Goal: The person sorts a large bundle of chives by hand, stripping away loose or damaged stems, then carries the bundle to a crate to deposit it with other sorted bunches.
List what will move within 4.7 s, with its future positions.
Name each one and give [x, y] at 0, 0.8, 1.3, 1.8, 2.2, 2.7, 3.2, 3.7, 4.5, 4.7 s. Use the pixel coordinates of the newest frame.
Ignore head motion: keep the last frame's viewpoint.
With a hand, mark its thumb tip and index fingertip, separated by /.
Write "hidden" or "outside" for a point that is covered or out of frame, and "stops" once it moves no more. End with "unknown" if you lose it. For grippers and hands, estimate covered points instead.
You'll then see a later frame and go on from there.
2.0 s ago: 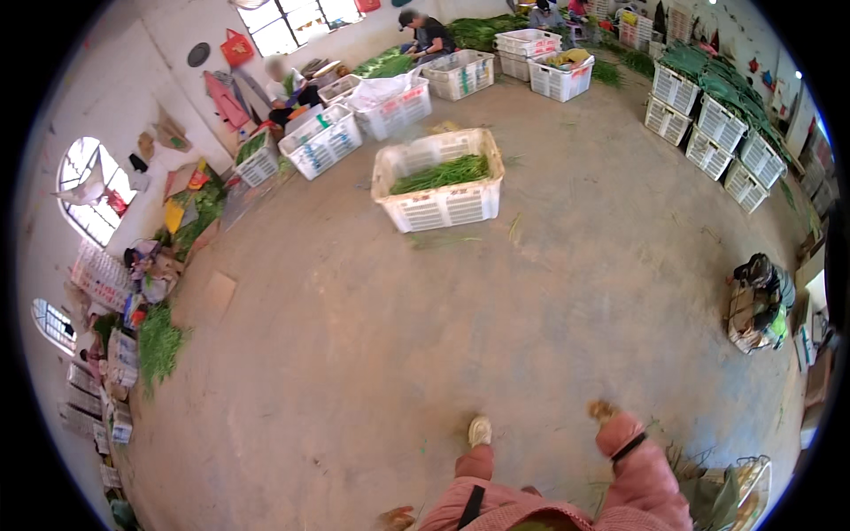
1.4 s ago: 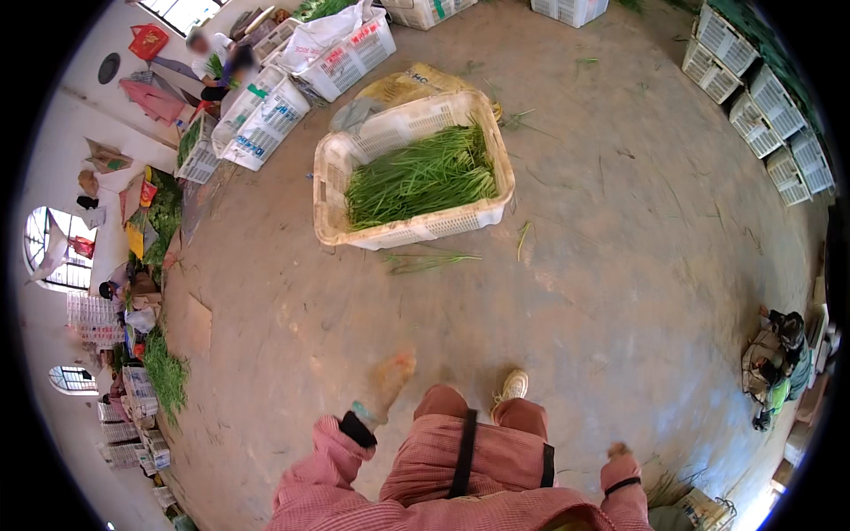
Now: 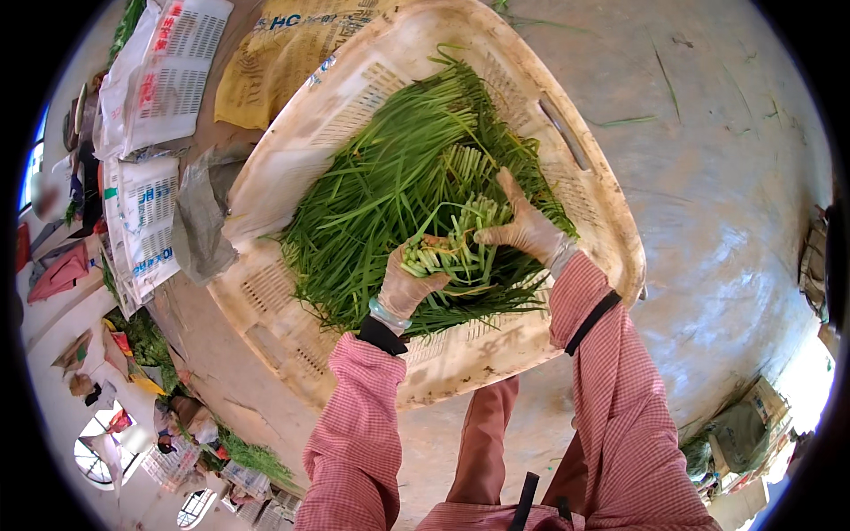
bunch of green chives: [452, 252] [457, 248] [398, 329] [89, 402] hidden outside outside outside outside outside
left hand: [451, 278]/[444, 240] [483, 251]/[464, 236] [393, 349]/[384, 334] [72, 376]/[68, 371] unknown
right hand: [478, 240]/[504, 166] [462, 217]/[469, 209] [523, 186]/[524, 193] [585, 275]/[648, 173] unknown

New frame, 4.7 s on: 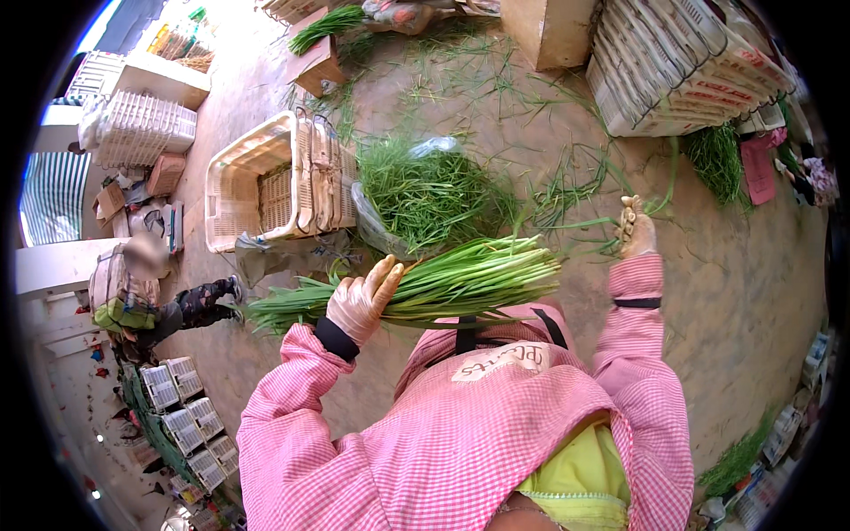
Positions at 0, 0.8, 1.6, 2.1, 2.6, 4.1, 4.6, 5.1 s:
bunch of green chives: [425, 289] [508, 141] [487, 117] [462, 112] [449, 80] [474, 12] [474, 20] [466, 35]
left hand: [378, 290]/[399, 262] [470, 184]/[468, 153] [498, 153]/[463, 140] [468, 158]/[449, 140] [492, 95]/[482, 99] [522, 13]/[502, 28] [517, 15]/[486, 32] [488, 45]/[449, 48]
right hand: [625, 197]/[616, 202] [537, 42]/[535, 50] [509, 11]/[513, 17] [452, 12]/[454, 17] [478, 9]/[476, 6] outside/[465, 8] outside outside

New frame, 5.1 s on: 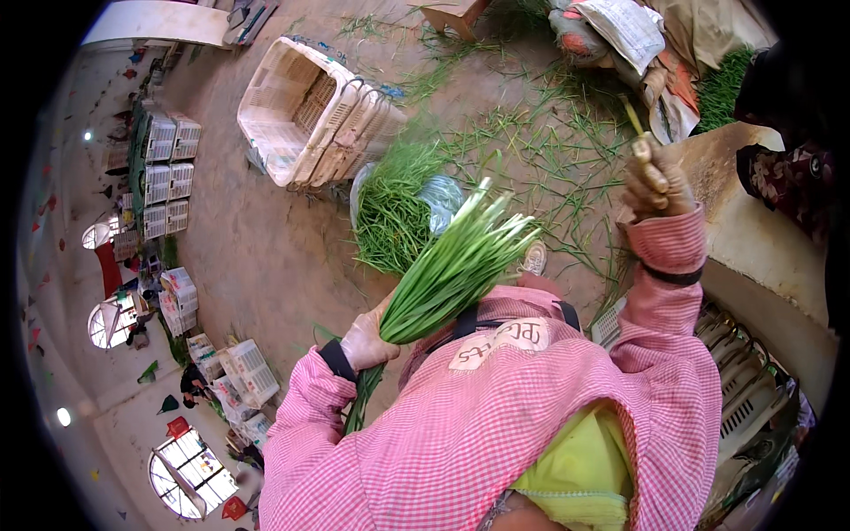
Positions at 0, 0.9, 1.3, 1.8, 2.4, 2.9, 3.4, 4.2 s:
bunch of green chives: [445, 279] [508, 274] [514, 256] [469, 144] [463, 75] [477, 25] outside [451, 7]
left hand: [403, 341]/[403, 285] [471, 367]/[493, 287] [485, 334]/[510, 276] [470, 213]/[486, 178] [454, 123]/[462, 99] [495, 50]/[492, 51] outside [471, 13]/[485, 9]
right hand: [644, 144]/[632, 158] [570, 187]/[527, 185] [679, 80]/[670, 88] [520, 132]/[511, 106] outside outside outside outside

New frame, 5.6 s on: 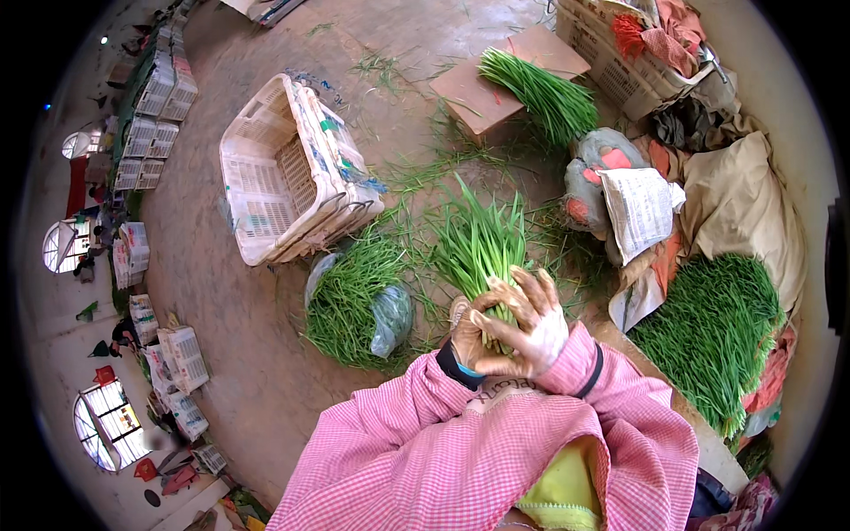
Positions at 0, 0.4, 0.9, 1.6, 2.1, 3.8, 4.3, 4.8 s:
bunch of green chives: [485, 265] [468, 245] [478, 245] [479, 255] [481, 234] [425, 173] [387, 217] [429, 138]
left hand: [491, 297]/[517, 290] [501, 318]/[496, 303] [500, 350]/[499, 327] [503, 340]/[496, 328] [505, 324]/[496, 309] [339, 197]/[356, 176] [346, 151]/[359, 113] [419, 167]/[445, 163]
right hand: [486, 353]/[481, 315] [498, 286]/[519, 269] [491, 303]/[489, 291] [567, 260]/[564, 246] [508, 265]/[511, 259] [543, 297]/[542, 276] [357, 203]/[364, 188] [474, 103]/[481, 105]

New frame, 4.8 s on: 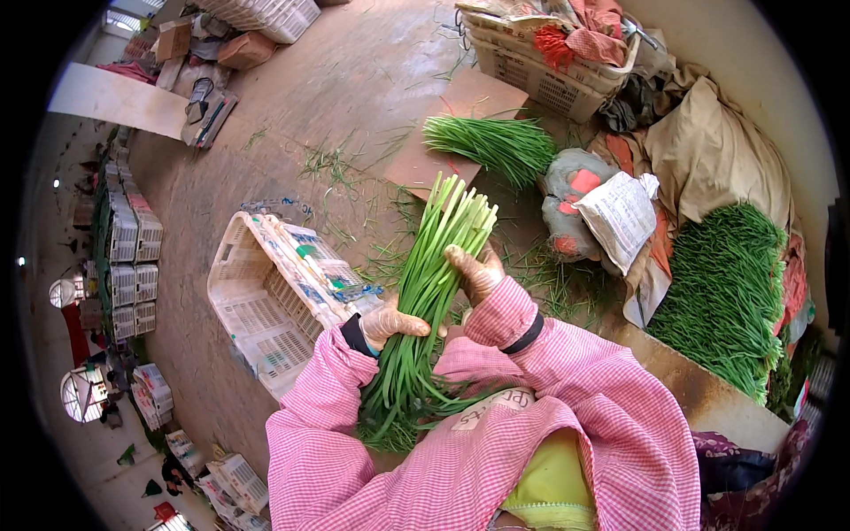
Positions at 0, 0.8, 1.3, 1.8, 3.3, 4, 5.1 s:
bunch of green chives: [425, 292] [478, 331] [552, 360] [570, 373] [613, 434] [582, 348] [482, 166]
left hand: [430, 331]/[448, 305] [437, 351]/[482, 363] [517, 368]/[540, 382] [521, 390]/[531, 388] [623, 454]/[615, 454] [547, 385]/[558, 370] [451, 136]/[464, 139]
right hand: [456, 244]/[459, 229] [544, 350]/[549, 309] [617, 394]/[643, 381] [632, 393]/[629, 377] [637, 450]/[628, 436] [656, 375]/[654, 368] [487, 146]/[466, 145]

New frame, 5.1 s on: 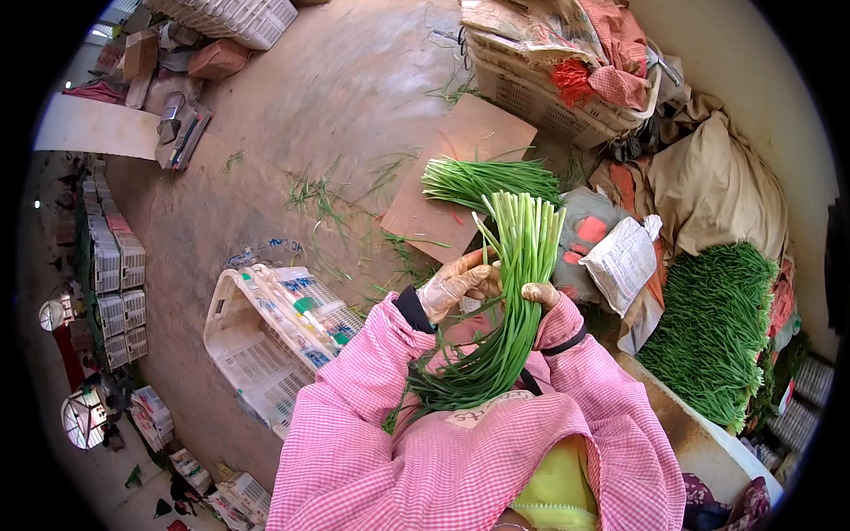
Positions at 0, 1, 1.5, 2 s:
bunch of green chives: [515, 305] [547, 128] [576, 153] [585, 160]
left hand: [484, 269]/[493, 254] [488, 181]/[479, 177] [514, 181]/[512, 181] [515, 168]/[514, 165]
right hand: [524, 291]/[496, 268] [552, 126]/[535, 134] [579, 150]/[566, 158] [586, 161]/[573, 166]

